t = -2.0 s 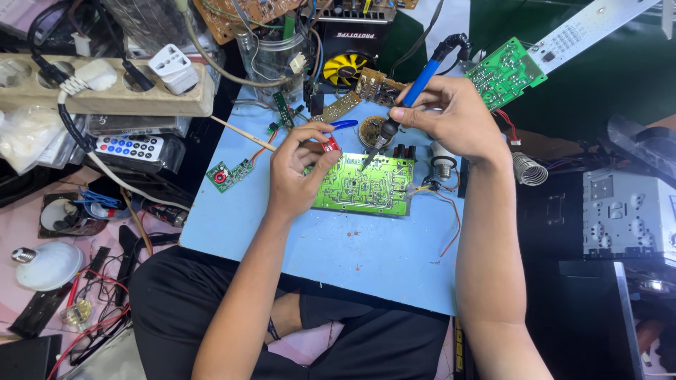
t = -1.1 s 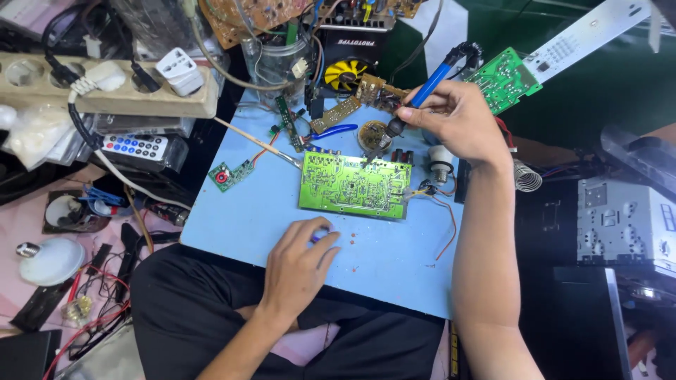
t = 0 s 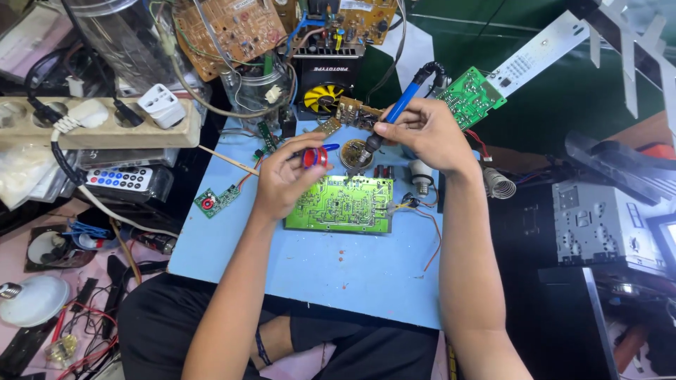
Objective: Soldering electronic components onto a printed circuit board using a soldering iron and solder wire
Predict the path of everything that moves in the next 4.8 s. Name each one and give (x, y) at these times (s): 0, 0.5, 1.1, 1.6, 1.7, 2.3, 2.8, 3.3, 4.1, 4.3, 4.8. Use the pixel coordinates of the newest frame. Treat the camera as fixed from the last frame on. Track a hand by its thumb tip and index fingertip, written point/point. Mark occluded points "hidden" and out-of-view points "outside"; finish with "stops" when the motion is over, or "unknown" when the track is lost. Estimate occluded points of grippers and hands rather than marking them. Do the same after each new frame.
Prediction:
blue-handled soldering iron: (391, 118) (390, 115) (392, 118) (391, 118) (388, 118) (382, 121) (365, 123) (364, 119) (349, 121) stops
small red and blue solder wire spool: (314, 157) (301, 155) (301, 144) (303, 158) (299, 154) (305, 153) (299, 149) (278, 154) (268, 154) (263, 150) (270, 150)
left hand: (327, 172)/(323, 145) (313, 158)/(295, 136) (312, 158)/(309, 132) (315, 169)/(300, 144) (312, 165)/(298, 141) (314, 167)/(308, 139) (308, 160)/(303, 135) (287, 158)/(278, 139) (274, 157)/(262, 138) (269, 155)/(255, 135) (278, 158)/(269, 142)
right hand: (378, 131)/(381, 117) (376, 129)/(379, 115) (378, 127)/(381, 113) (378, 131)/(380, 116) (375, 131)/(378, 117) (373, 127)/(375, 115) (355, 139)/(359, 113) (357, 134)/(364, 117) (336, 128)/(358, 131) (336, 128)/(352, 126) (334, 131)/(355, 132)

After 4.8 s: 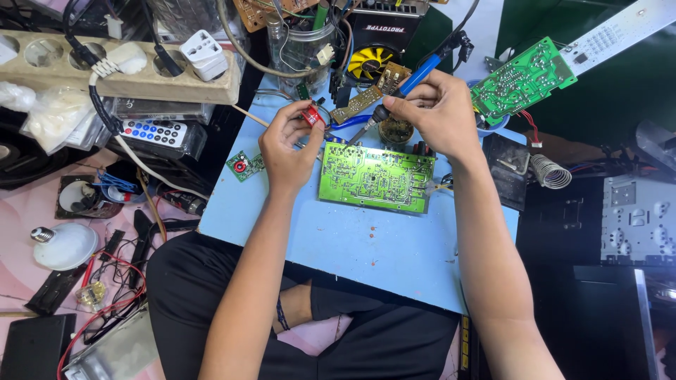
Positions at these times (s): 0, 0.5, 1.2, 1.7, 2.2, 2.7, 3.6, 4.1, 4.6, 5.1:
right hand: (385, 99)/(409, 102) (386, 100)/(404, 97) (387, 99)/(396, 91) (387, 101)/(399, 92) (386, 102)/(399, 92) (387, 100)/(399, 88) (386, 110)/(396, 93) (388, 113)/(394, 97) stops

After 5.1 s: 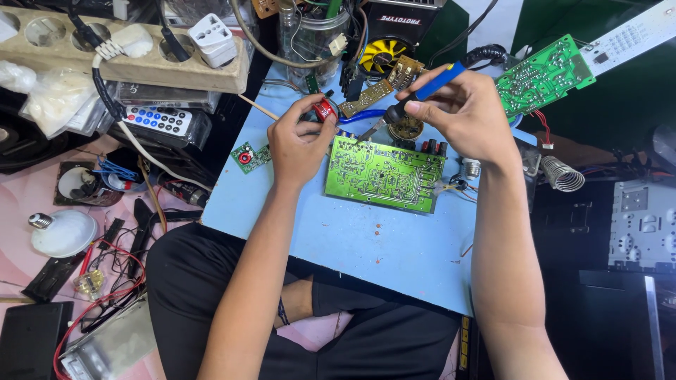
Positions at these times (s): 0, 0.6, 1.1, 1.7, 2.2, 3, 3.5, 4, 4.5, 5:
small red and blue solder wire spool: (324, 110) (337, 121) (328, 109) (343, 118) stops
left hand: (333, 120)/(324, 97) (343, 130)/(339, 109) (330, 115)/(326, 88) (347, 127)/(343, 105) stops
right hand: (406, 109)/(414, 91) (408, 96)/(419, 85) (413, 90)/(422, 84) (409, 90)/(419, 89) (407, 90)/(425, 98) (405, 91)/(419, 93) (404, 93)/(430, 99) (405, 92)/(427, 99) (400, 94)/(423, 101) (403, 89)/(427, 100)

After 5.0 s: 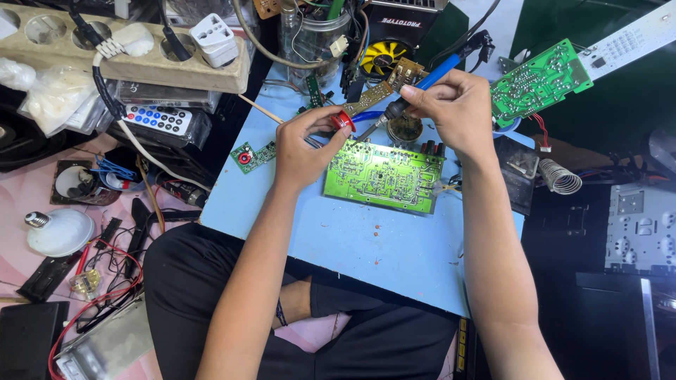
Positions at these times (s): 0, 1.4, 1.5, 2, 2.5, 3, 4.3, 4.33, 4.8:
blue-handled soldering iron: (417, 89) (419, 88) (417, 88) (417, 87) (416, 88) (419, 87) (427, 81) stops
right hand: (403, 90)/(427, 101) (403, 85)/(430, 101) (401, 88)/(424, 101) (401, 89)/(428, 100) (400, 90)/(427, 101) (402, 85)/(429, 100) (415, 81)/(427, 82) (416, 81)/(428, 81) (415, 86)/(426, 84)

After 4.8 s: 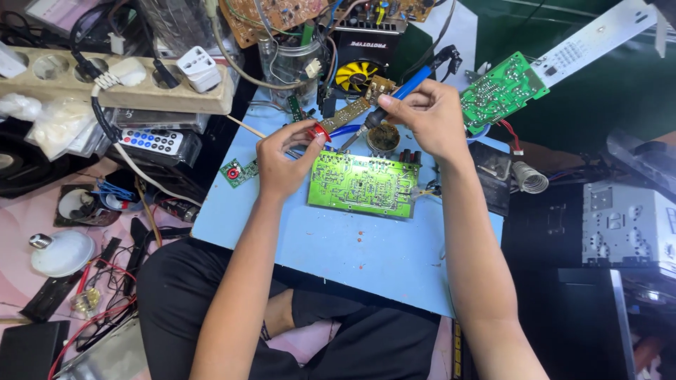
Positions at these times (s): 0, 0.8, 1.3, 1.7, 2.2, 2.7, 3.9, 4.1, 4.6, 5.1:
small red and blue solder wire spool: (318, 133) (310, 129) (320, 126) (322, 126) (316, 120) (313, 119) (318, 117) (316, 118) (324, 128) (323, 126)
left hand: (323, 139)/(313, 123) (314, 134)/(305, 119) (324, 131)/(318, 114) (327, 133)/(318, 116) (320, 125)/(316, 108) (317, 128)/(312, 108) (324, 128)/(313, 108) (323, 127)/(314, 108) (331, 138)/(321, 117) (331, 137)/(319, 116)
right hand: (381, 100)/(392, 98) (396, 100)/(404, 96) (388, 99)/(394, 93) (383, 96)/(388, 90) (386, 98)/(391, 92) (384, 95)/(391, 83) (383, 103)/(389, 87) (384, 103)/(390, 87) (380, 100)/(386, 95) (381, 99)/(391, 98)

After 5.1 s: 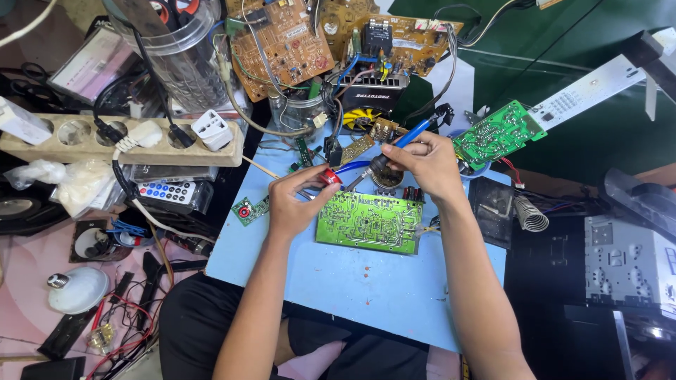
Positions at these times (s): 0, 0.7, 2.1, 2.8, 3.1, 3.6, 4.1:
small red and blue solder wire spool: (331, 177) (310, 170) (313, 174) (317, 174) (313, 174) stops
left hand: (338, 188)/(326, 167) (316, 180)/(309, 156) (319, 181)/(314, 166) (320, 181)/(319, 169) (303, 172)/(309, 161) (305, 174)/(305, 166) (302, 174)/(306, 167)

